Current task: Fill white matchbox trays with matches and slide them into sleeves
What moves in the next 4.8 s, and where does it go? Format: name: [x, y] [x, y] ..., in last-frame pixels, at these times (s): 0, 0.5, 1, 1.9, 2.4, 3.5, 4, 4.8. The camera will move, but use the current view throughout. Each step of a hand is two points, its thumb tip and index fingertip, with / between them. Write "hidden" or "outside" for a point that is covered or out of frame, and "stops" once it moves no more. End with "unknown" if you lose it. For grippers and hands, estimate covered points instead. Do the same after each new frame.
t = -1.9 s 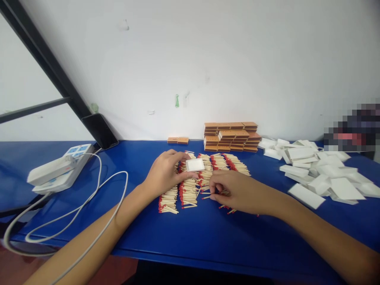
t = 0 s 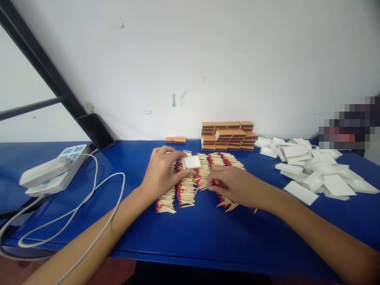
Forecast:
white matchbox tray: [191, 162] [192, 164] [198, 169] [193, 165] [193, 166] [190, 162] stops
red-tipped match: [204, 188] [203, 189] [202, 169] hidden hidden hidden hidden hidden
red-tipped match: hidden hidden hidden hidden [201, 189] [201, 189] [201, 190] [203, 204]
left hand: [191, 169]/[187, 158] [193, 171]/[187, 158] [201, 180]/[194, 163] [194, 174]/[188, 159] [194, 174]/[188, 160] [193, 170]/[186, 158] stops
right hand: [212, 185]/[213, 190] [213, 186]/[214, 191] [211, 168]/[212, 172] [212, 186]/[212, 189] [213, 184]/[213, 189] [209, 172]/[208, 176] [209, 187]/[211, 192] [209, 198]/[200, 202]

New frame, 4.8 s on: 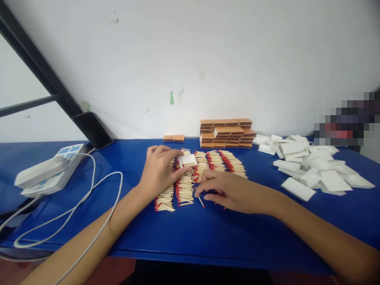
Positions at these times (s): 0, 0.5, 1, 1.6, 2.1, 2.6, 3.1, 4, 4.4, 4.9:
white matchbox tray: [188, 161] [188, 161] [188, 161] [201, 175] [200, 174] [187, 159] [190, 163] [200, 176] [200, 175] [195, 167]
red-tipped match: [201, 202] [199, 193] [201, 192] [199, 173] [199, 172] hidden hidden hidden hidden hidden
left hand: [189, 167]/[183, 156] [188, 168]/[183, 157] [189, 169]/[184, 157] [204, 186]/[196, 167] [204, 186]/[197, 167] [186, 165]/[182, 154] [189, 168]/[186, 157] [203, 187]/[197, 168] [205, 186]/[197, 168] [198, 178]/[190, 163]
right hand: [208, 195]/[198, 199] [200, 189]/[205, 193] [208, 187]/[210, 192] [206, 170]/[209, 173] [207, 170]/[209, 174] [209, 180]/[207, 182] [207, 174]/[210, 177] [206, 172]/[208, 176] [206, 174]/[207, 177] [205, 175]/[206, 179]

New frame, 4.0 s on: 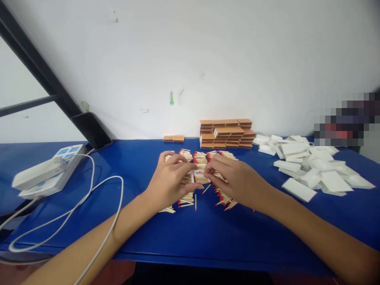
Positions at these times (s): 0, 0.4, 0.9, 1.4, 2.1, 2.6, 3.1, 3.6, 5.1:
white matchbox tray: [200, 177] [201, 176] [195, 168] [193, 166] [192, 166] [201, 176] [192, 165] stops
red-tipped match: [196, 203] [196, 203] [196, 203] [196, 203] [198, 205] [201, 173] hidden hidden hidden
red-tipped match: [207, 188] [207, 188] [207, 188] [203, 198] hidden hidden hidden hidden hidden
left hand: [204, 188]/[197, 169] [205, 187]/[198, 169] [199, 179]/[191, 164] [196, 174]/[188, 161] [195, 173]/[187, 160] [205, 187]/[198, 168] [193, 170]/[186, 160] [194, 175]/[187, 161] [194, 176]/[186, 162]
right hand: [207, 173]/[209, 176] [206, 175]/[207, 178] [206, 176]/[207, 180] [205, 194]/[205, 197] [200, 200]/[204, 203] [206, 171]/[208, 175] [210, 179]/[209, 180] [210, 171]/[213, 173] [210, 177]/[212, 182]

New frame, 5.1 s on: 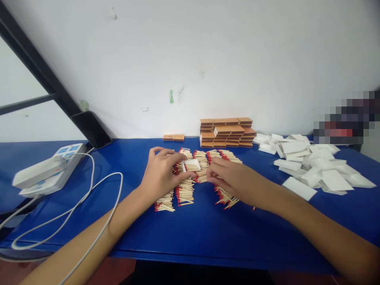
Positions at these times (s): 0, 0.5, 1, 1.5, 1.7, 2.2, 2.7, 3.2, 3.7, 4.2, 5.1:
white matchbox tray: [191, 165] [200, 174] [190, 163] [190, 165] [195, 170] [193, 165] [191, 163] [200, 175] [199, 174] [198, 174] [189, 160]
red-tipped match: hidden hidden [202, 181] [210, 169] [205, 168] hidden hidden hidden hidden hidden hidden
red-tipped match: hidden hidden hidden [203, 183] [203, 183] [203, 183] [202, 185] [200, 174] hidden hidden hidden
left hand: [194, 174]/[186, 161] [204, 186]/[197, 168] [193, 169]/[185, 158] [192, 171]/[186, 160] [198, 180]/[191, 166] [195, 173]/[188, 159] [194, 171]/[187, 158] [206, 186]/[198, 169] [204, 186]/[196, 168] [202, 185]/[195, 167] [193, 168]/[184, 157]
right hand: [210, 176]/[211, 181] [205, 170]/[205, 175] [208, 180]/[207, 184] [210, 174]/[213, 178] [211, 168]/[213, 171] [210, 170]/[210, 174] [210, 182]/[210, 186] [206, 171]/[208, 175] [207, 173]/[209, 176] [209, 169]/[207, 172] [208, 181]/[209, 185]

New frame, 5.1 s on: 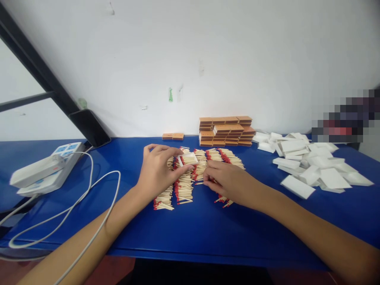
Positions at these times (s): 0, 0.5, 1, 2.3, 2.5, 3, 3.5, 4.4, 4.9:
red-tipped match: [200, 183] [200, 184] hidden [200, 182] [200, 183] [200, 183] [204, 170] hidden hidden
left hand: [192, 166]/[183, 156] [191, 166]/[183, 157] [192, 169]/[183, 158] [192, 169]/[184, 158] [192, 169]/[184, 159] [192, 170]/[184, 159] [194, 174]/[187, 161] [195, 172]/[187, 160] [193, 167]/[183, 157]
right hand: [207, 180]/[208, 184] [207, 181]/[208, 185] [207, 182]/[208, 182] [207, 180]/[209, 184] [206, 180]/[207, 183] [206, 179]/[208, 184] [207, 169]/[209, 174] [208, 166]/[211, 169] [205, 179]/[205, 183]

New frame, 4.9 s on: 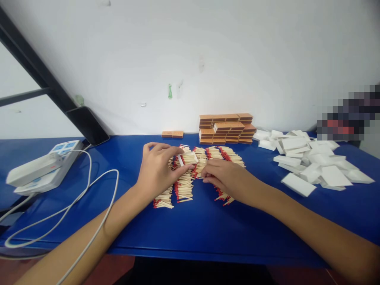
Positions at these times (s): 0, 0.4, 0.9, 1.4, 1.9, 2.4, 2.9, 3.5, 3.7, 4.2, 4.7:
white matchbox tray: [188, 158] [188, 159] [189, 159] [189, 159] [199, 171] [189, 159] stops
left hand: [193, 165]/[183, 154] [192, 165]/[184, 155] [192, 166]/[184, 155] [192, 166]/[184, 155] [204, 182]/[196, 164] [192, 166]/[184, 155] [193, 168]/[185, 156] stops
right hand: [205, 177]/[206, 181] [205, 177]/[205, 180] [206, 176]/[207, 182] [203, 178]/[206, 182] [204, 165]/[205, 169] [205, 172]/[205, 172] [206, 171]/[207, 175] [205, 173]/[204, 176] stops

